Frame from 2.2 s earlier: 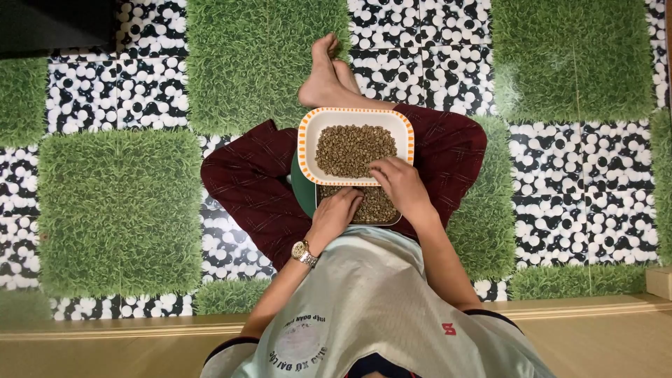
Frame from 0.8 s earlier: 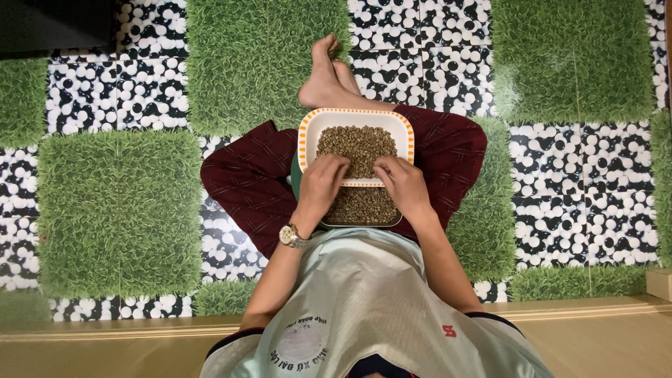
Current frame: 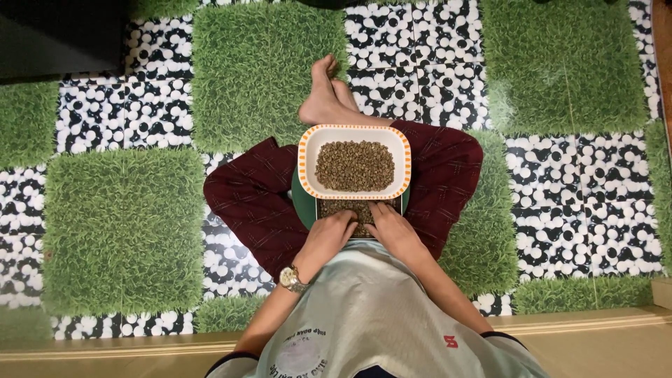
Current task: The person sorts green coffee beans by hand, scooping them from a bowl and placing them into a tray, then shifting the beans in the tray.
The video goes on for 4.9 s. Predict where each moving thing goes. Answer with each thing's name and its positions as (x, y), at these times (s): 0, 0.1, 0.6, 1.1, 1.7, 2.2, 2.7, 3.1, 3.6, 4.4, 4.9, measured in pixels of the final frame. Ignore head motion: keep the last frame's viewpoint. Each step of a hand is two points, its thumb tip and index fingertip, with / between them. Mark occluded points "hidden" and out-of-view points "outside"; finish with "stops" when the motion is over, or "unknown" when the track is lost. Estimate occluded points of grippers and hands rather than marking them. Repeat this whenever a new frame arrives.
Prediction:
handful of green coffee beans: hidden hidden (358, 216) (359, 217) (359, 218) (358, 218) (356, 214) (350, 206) (341, 188) (341, 182) (340, 180)
left hand: (354, 221)/(354, 216) (350, 221)/(346, 211) (353, 221)/(352, 208) (354, 220)/(358, 207) (357, 221)/(356, 210) (353, 220)/(355, 210) (350, 217)/(354, 206) (347, 215)/(348, 203) (334, 199)/(335, 183) (337, 187)/(333, 170) (334, 185)/(328, 166)
right hand: (367, 225)/(371, 203) (365, 224)/(368, 204) (363, 222)/(361, 210) (364, 222)/(360, 211) (362, 224)/(359, 213) (365, 223)/(361, 213) (370, 212)/(361, 207) (366, 199)/(355, 193) (362, 186)/(350, 173) (355, 183)/(351, 172) (355, 183)/(354, 174)

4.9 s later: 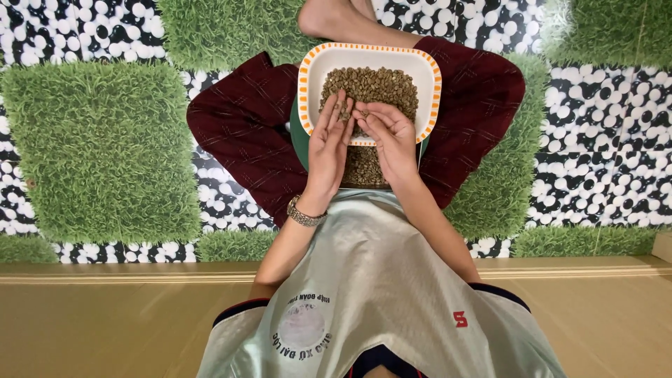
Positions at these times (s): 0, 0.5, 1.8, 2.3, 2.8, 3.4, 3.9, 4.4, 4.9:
left hand: (343, 122)/(335, 94) (356, 128)/(345, 91) (369, 111)/(368, 104) (372, 112)/(371, 111) (369, 119)/(362, 121) (366, 157)/(363, 159) (363, 160)/(363, 161) (362, 160)/(364, 159) (353, 157)/(359, 156)
right hand: (370, 118)/(368, 105) (369, 115)/(364, 100) (376, 106)/(367, 91) (377, 102)/(370, 89) (373, 109)/(365, 97) (377, 85)/(364, 72) (367, 92)/(351, 76) (372, 105)/(354, 93) (388, 152)/(378, 141)

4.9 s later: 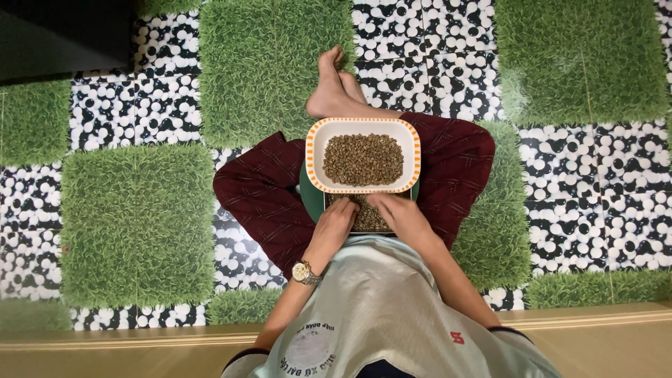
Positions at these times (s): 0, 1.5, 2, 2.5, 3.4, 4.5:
left hand: (352, 212)/(356, 211) (364, 209)/(362, 198) (363, 213)/(365, 202) (364, 210)/(365, 204) (364, 209)/(364, 207) (361, 176)/(363, 175)
right hand: (378, 203)/(369, 195) (371, 212)/(371, 205) (371, 213)/(369, 204) (373, 212)/(371, 206) (370, 212)/(371, 207) (373, 182)/(371, 180)

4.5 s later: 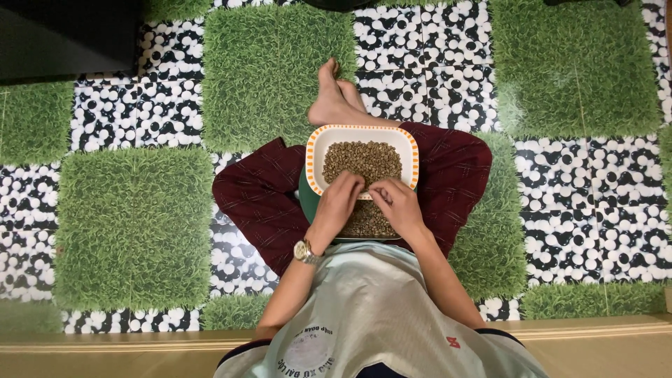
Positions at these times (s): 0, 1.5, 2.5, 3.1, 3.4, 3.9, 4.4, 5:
left hand: (361, 185)/(363, 184) (360, 218)/(361, 210) (360, 212)/(363, 207) (361, 216)/(362, 208) stops
right hand: (373, 191)/(371, 189) (370, 224)/(368, 212) (370, 214)/(370, 211) (371, 213)/(370, 211) (369, 215)/(368, 212) stops

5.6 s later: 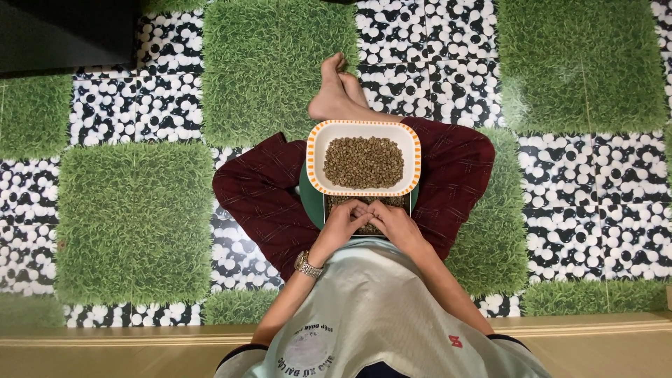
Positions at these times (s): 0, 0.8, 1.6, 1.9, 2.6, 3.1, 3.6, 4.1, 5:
left hand: (370, 218)/(367, 213) (369, 220)/(368, 219) (370, 219)/(366, 224) (365, 215)/(368, 224) (333, 197)/(359, 190) (333, 169)/(352, 152) (375, 178)/(372, 169) (372, 178)/(369, 174) (372, 171)/(373, 165)
right hand: (372, 220)/(373, 214) (371, 224)/(372, 219) (368, 228)/(371, 220) (371, 223)/(375, 217) (410, 190)/(390, 196) (412, 159)/(380, 152) (409, 151)/(376, 142) (405, 152)/(374, 144) (403, 153)/(364, 144)

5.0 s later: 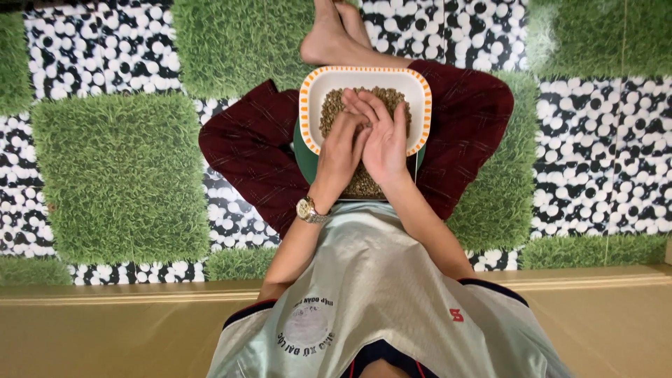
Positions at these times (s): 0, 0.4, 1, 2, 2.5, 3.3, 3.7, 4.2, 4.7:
left hand: (369, 129)/(369, 121) (370, 132)/(371, 127) (337, 119)/(335, 121) (352, 183)/(347, 171) (362, 188)/(362, 167) (368, 192)/(368, 177) (368, 192)/(368, 176) (367, 193)/(366, 177) (369, 195)/(365, 181)
right hand: (407, 106)/(359, 93) (399, 105)/(355, 94) (404, 100)/(380, 95) (382, 186)/(382, 169) (379, 192)/(378, 173) (376, 192)/(370, 175) (374, 190)/(371, 175) (374, 189)/(370, 178) (375, 187)/(370, 182)

